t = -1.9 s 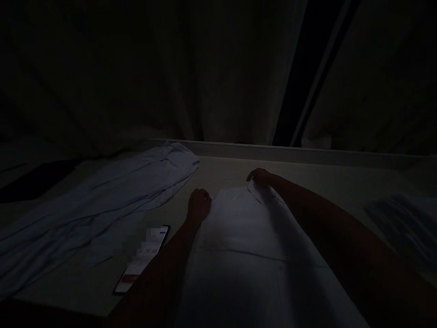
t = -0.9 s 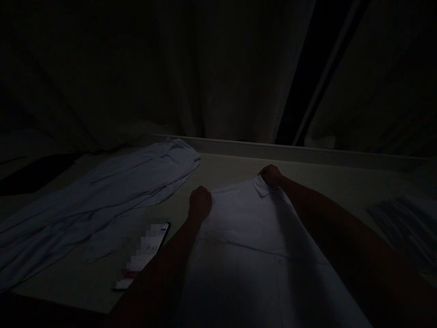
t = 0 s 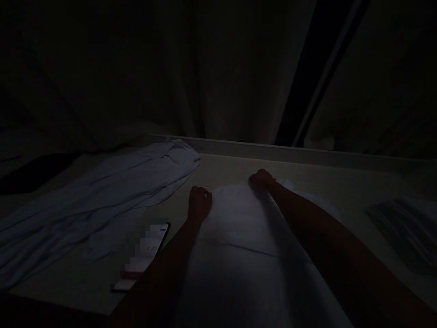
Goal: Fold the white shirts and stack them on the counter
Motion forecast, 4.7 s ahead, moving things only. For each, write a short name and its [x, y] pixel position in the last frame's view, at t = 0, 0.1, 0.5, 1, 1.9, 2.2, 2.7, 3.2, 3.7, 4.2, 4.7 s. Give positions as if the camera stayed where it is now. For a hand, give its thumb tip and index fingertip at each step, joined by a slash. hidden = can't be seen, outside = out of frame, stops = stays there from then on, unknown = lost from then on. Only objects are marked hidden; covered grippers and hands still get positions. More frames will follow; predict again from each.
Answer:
white collared shirt: [258, 266] [260, 264] [263, 264] [273, 257] [288, 256] [281, 257] [270, 253] [268, 256] [271, 254] stops

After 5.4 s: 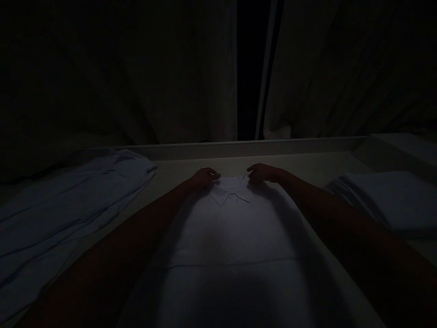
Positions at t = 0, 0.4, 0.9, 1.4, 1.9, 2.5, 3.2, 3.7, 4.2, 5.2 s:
white collared shirt: [232, 262] [232, 263] [234, 266] [241, 278] [232, 282] [232, 274] [232, 276] [228, 282] [219, 276] [230, 275]
left hand: [220, 177]/[218, 176] [213, 183]/[211, 179] [223, 198]/[220, 183] [164, 283]/[166, 255] [128, 291]/[118, 276] [153, 260]/[150, 256] [157, 270]/[163, 251] [141, 284]/[145, 282] [153, 255]/[150, 252] [159, 250]/[161, 234]
right hand: [248, 182]/[246, 172] [249, 183]/[249, 178] [253, 201]/[251, 188] [328, 251]/[320, 232] [305, 255]/[301, 233] [280, 241]/[281, 220] [281, 242]/[283, 220] [282, 246]/[279, 224] [301, 237]/[304, 219] [315, 251]/[316, 240]

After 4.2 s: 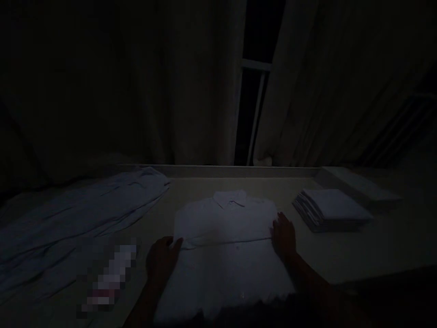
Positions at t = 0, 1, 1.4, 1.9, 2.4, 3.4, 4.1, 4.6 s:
left hand: [182, 238]/[176, 239] [186, 234]/[184, 227] [190, 235]/[185, 227] [195, 241]/[188, 227] [164, 233]/[164, 231] [174, 242]/[173, 240] [199, 242]/[195, 225] [201, 222]/[197, 209]
right hand: [279, 225]/[281, 216] [288, 236]/[289, 229] [293, 237]/[292, 234] [270, 232]/[275, 222] [264, 216]/[271, 207] [264, 214]/[272, 207] [271, 236]/[273, 220] unknown

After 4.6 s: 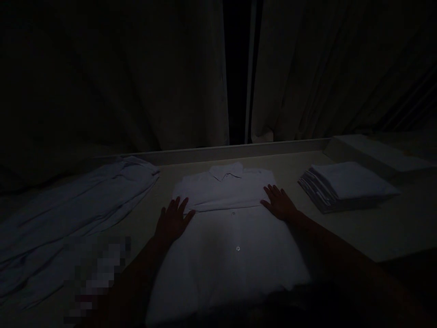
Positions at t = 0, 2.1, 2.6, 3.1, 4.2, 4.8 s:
white collared shirt: [229, 235] [232, 254] [234, 256] [233, 237] [251, 215] [265, 222]

